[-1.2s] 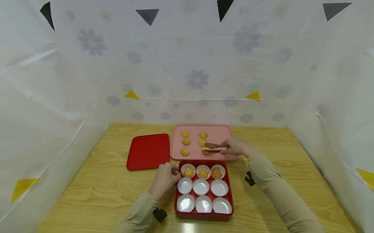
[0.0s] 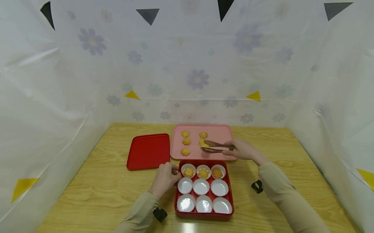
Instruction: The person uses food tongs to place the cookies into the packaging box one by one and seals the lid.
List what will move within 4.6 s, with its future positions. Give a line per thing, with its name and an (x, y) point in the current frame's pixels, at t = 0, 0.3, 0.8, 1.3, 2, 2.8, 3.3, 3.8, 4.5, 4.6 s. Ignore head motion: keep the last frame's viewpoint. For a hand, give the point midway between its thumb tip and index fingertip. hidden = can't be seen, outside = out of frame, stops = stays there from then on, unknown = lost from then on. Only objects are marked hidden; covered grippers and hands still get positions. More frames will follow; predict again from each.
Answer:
metal food tongs: (219, 148) (220, 150) (214, 167) (207, 174) (202, 177) (201, 179) (203, 177) (209, 167) (215, 152) (215, 151)
golden swirl cookie: (205, 146) (204, 148) (197, 167) (191, 176) (187, 181) (186, 184) stops
right hand: (225, 154) (224, 154) (219, 171) (213, 176) (208, 178) (207, 181) (208, 178) (214, 172) (219, 158) (220, 156)

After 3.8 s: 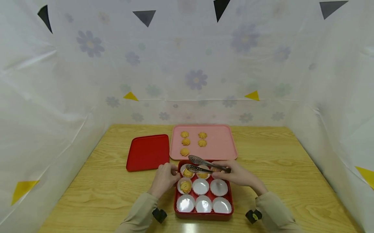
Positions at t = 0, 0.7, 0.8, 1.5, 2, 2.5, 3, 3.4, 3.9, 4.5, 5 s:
metal food tongs: (208, 167) (214, 152) (214, 150) (215, 143) (212, 143) (211, 143) (211, 143) (210, 143) (211, 143) (213, 145) (217, 153)
right hand: (212, 171) (218, 157) (218, 156) (221, 152) (217, 150) (215, 148) (215, 147) (214, 146) (215, 147) (218, 149) (222, 159)

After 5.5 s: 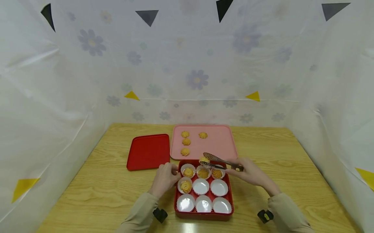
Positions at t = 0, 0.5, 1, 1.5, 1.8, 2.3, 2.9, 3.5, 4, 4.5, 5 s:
metal food tongs: (222, 164) (222, 170) (222, 176) (219, 181) (217, 182) (216, 182) (216, 183) (218, 177) (221, 167) (223, 159) (222, 149)
golden swirl cookie: (205, 161) (204, 169) (204, 177) (202, 184) (202, 185) (200, 186) (200, 187) stops
right hand: (225, 168) (226, 173) (227, 178) (223, 183) (222, 184) (221, 184) (221, 185) (223, 179) (224, 172) (227, 163) (228, 154)

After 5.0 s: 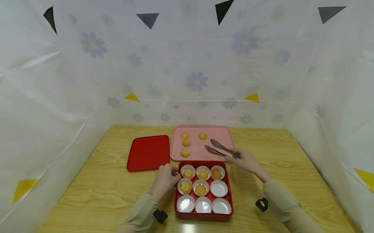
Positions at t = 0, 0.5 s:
metal food tongs: (222, 150) (220, 142)
right hand: (227, 154) (224, 147)

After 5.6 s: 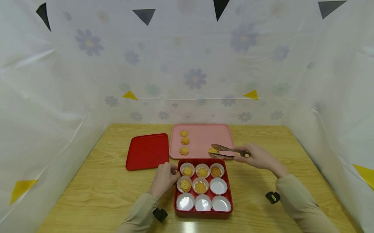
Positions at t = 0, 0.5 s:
metal food tongs: (228, 153) (234, 162)
golden swirl cookie: (214, 151) (217, 163)
right hand: (233, 155) (239, 163)

